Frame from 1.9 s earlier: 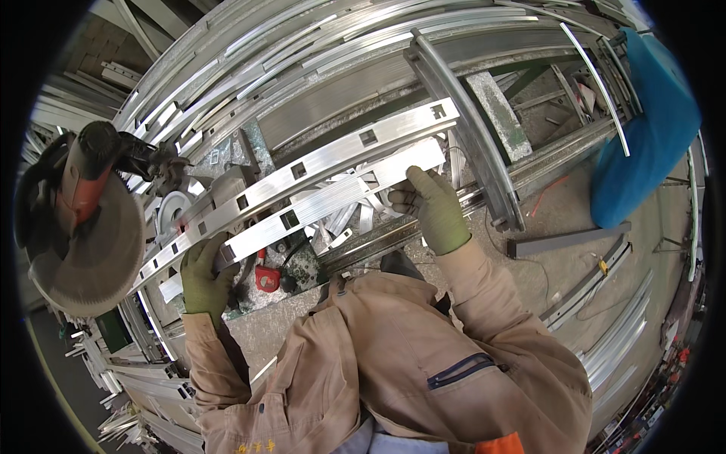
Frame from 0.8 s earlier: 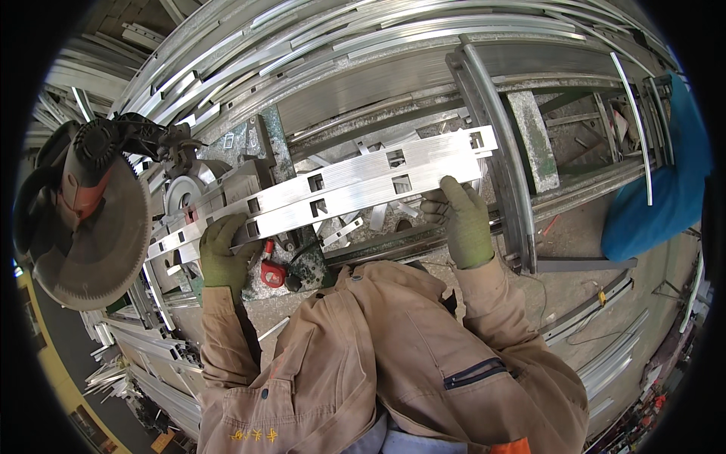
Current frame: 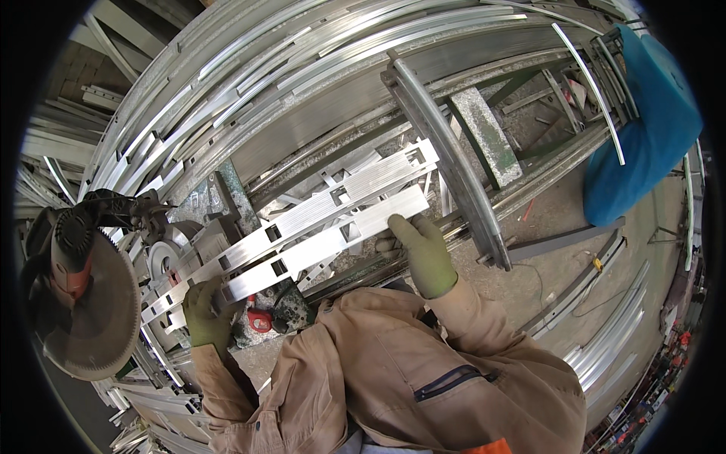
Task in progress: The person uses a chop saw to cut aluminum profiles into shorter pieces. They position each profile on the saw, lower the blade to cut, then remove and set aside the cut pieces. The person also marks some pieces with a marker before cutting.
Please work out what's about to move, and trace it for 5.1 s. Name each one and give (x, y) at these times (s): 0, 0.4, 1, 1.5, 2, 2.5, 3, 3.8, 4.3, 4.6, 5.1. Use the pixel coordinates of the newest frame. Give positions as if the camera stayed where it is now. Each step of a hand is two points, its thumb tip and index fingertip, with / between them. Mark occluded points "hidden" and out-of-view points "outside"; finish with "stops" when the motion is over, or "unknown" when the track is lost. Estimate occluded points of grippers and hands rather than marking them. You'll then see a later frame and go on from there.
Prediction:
short aluminum profile with square holes: (306, 254) (264, 218) (272, 206) (264, 226) (255, 242) (321, 230) (313, 241) (304, 229) (292, 232) (282, 234) (277, 232)
long aluminum profile with square holes: (242, 252) (242, 252) (256, 247) (257, 259) (256, 257) (272, 235) (251, 262) (252, 256) hidden hidden hidden
left hand: (232, 308)/(217, 278) (217, 301)/(199, 274) (216, 287)/(201, 258) (211, 292)/(200, 263) (214, 291)/(204, 262) (239, 285)/(221, 254) (232, 296)/(220, 265) (229, 290)/(216, 256) (227, 286)/(213, 261) (224, 279)/(209, 262) (224, 277)/(210, 259)
right hand: (392, 216)/(385, 223) (438, 180)/(446, 119) (428, 176)/(415, 148) (427, 186)/(408, 153) (422, 186)/(405, 155) (439, 199)/(423, 143) (427, 198)/(403, 154) (401, 196)/(393, 156) (404, 198)/(393, 139) (408, 195)/(402, 141) (406, 189)/(391, 151)

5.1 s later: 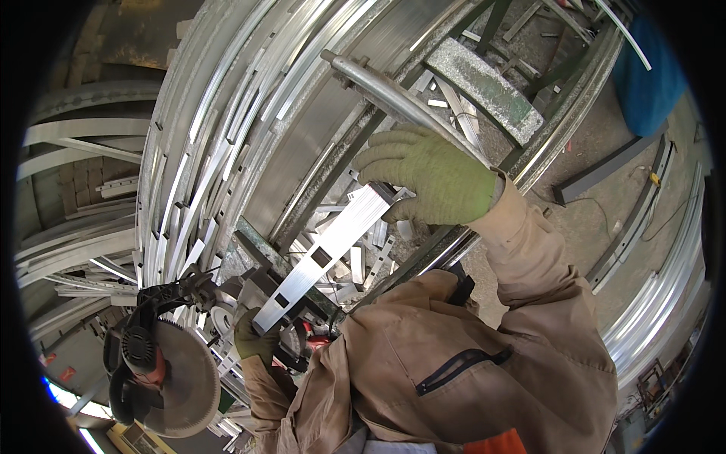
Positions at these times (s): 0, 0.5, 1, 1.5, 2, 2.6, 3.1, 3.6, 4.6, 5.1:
short aluminum profile with square holes: (298, 280) (306, 271) (268, 326) (250, 305) (256, 279) (252, 269) (257, 274) (257, 289) (257, 306) (255, 303)
long aluminum profile with square holes: hidden (257, 325) (239, 352) (234, 346) (234, 346) (234, 346) (234, 346) (237, 337) (238, 333) (239, 331)
left hand: (277, 320)/(260, 308) (291, 312)/(267, 295) (293, 328)/(253, 320) (318, 377)/(301, 367) (321, 374)/(304, 362) (318, 376)/(304, 366) (260, 355)/(238, 354) (258, 340)/(240, 327) stops
right hand: (399, 208)/(363, 178) (401, 212)/(364, 144) (295, 346)/(247, 313) (280, 315)/(246, 299) (286, 297)/(265, 277) (291, 293)/(255, 274) (291, 296)/(261, 276) (287, 300)/(261, 285) (281, 315)/(262, 294) (282, 314)/(268, 296)

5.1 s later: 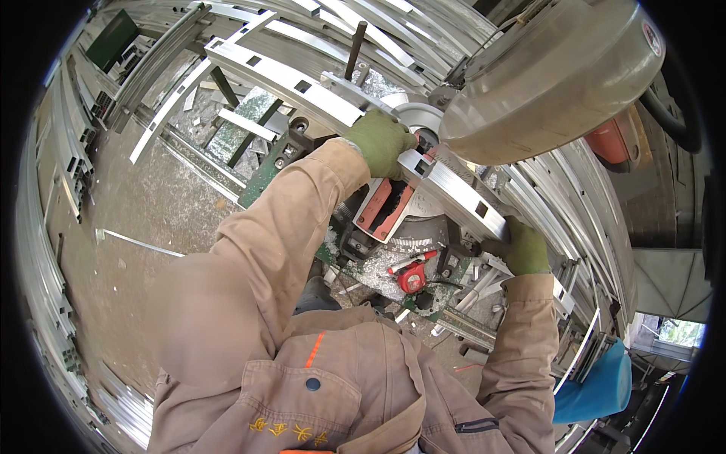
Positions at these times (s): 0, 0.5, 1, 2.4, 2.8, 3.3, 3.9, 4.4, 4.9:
short aluminum profile with square holes: (453, 187) (449, 187) (499, 332) (508, 247) (530, 272) stops
long aluminum profile with square holes: (382, 134) (382, 138) (450, 188) (562, 307) (568, 314) stops
left hand: (392, 180)/(406, 149) (397, 178)/(405, 146) (392, 167)/(410, 136) (498, 257)/(515, 231) (484, 256)/(501, 229) (482, 253)/(504, 228) (474, 248)/(487, 219) (479, 249)/(496, 224) (482, 252)/(492, 227)
right hand: (485, 246)/(505, 234) (483, 246)/(501, 234) (487, 323)/(491, 311) (542, 312)/(528, 308) (555, 305)/(541, 297) (563, 305)/(547, 295) (564, 305)/(548, 295) (560, 304)/(545, 295) (560, 304)/(548, 303)

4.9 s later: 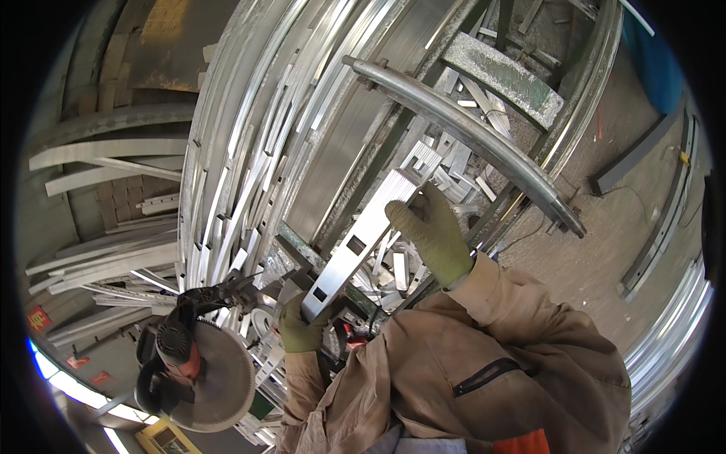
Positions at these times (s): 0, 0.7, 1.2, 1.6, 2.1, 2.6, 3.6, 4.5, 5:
short aluminum profile with square holes: (337, 270) (306, 312) (298, 315) (295, 313) (296, 307) (313, 321) (549, 308) (400, 266) (366, 314)
long aluminum profile with square holes: (422, 160) (422, 160) (422, 160) (422, 160) (422, 160) (422, 160) (422, 160) (422, 160) (290, 314)
left hand: (329, 312)/(308, 297) (338, 282)/(322, 270) (320, 308)/(289, 298) (304, 306)/(297, 295) (299, 300)/(295, 290) (313, 333)/(308, 326) (397, 379)/(388, 367) (424, 393)/(412, 387) (402, 406)/(390, 402)
right hand: (388, 206)/(404, 199) (418, 133)/(419, 138) (413, 104)/(414, 109) (402, 109)/(420, 109) (403, 114)/(424, 108) (483, 113)/(481, 106) (538, 267)/(553, 247) (432, 226)/(447, 206) (330, 225)/(344, 223)

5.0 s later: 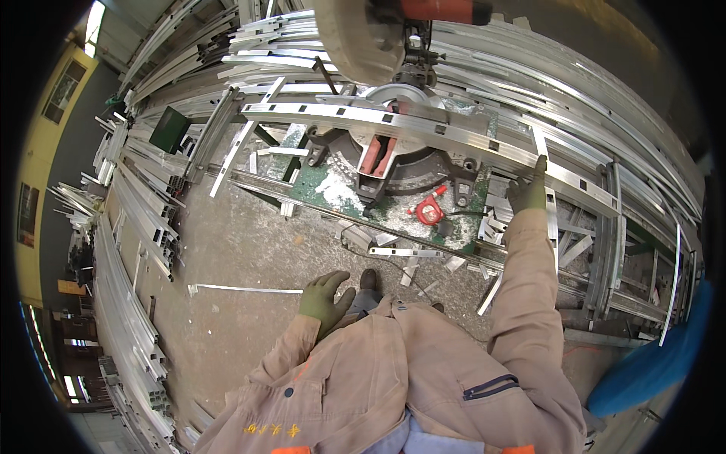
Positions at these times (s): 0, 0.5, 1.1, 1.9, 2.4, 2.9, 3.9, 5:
long aluminum profile with square holes: (420, 127) (345, 133) (275, 209) (306, 142) (307, 110) (304, 109) stops
left hand: (352, 293)/(346, 276) (310, 207)/(307, 183) (318, 241)/(335, 213) (251, 151)/(259, 125) (258, 118)/(264, 94) (258, 115)/(265, 95) (263, 109)/(268, 106) (295, 122)/(294, 108)
right hand: (543, 159)/(524, 168) (563, 201)/(550, 193) (477, 247)/(472, 233) (334, 148)/(341, 157) (321, 113)/(334, 125) (313, 108)/(323, 120) (331, 115)/(340, 101) (321, 124)/(332, 112)

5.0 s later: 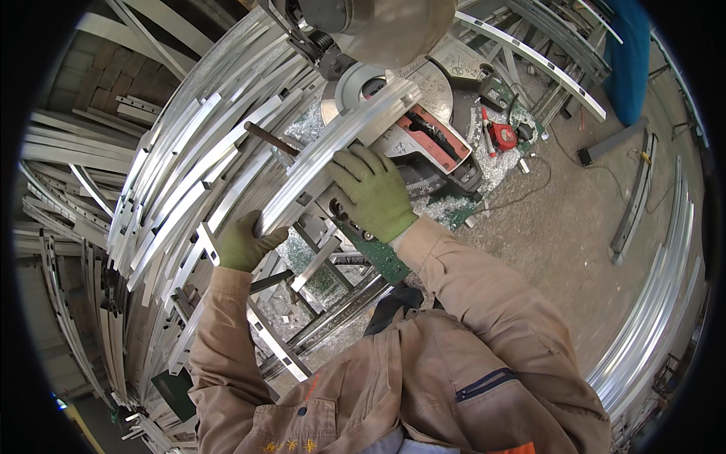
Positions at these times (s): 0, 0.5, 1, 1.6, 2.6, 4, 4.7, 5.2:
long aluminum profile with square holes: (263, 225) (269, 219) (269, 222) (253, 248) (283, 209) (285, 199) (372, 110) (314, 155)
chop saw head with blade guard: (383, 25) (383, 25) (383, 25) (383, 25) (383, 25) hidden (460, 51) hidden
left hand: (288, 234)/(262, 227) (289, 232)/(256, 214) (295, 233)/(263, 214) (304, 222)/(271, 200) (336, 178)/(288, 159) (327, 167)/(280, 152) stops
right hand: (338, 190)/(332, 165) (361, 162)/(362, 135) (363, 144)/(362, 118) (377, 134)/(373, 109) (361, 151)/(359, 121) unknown

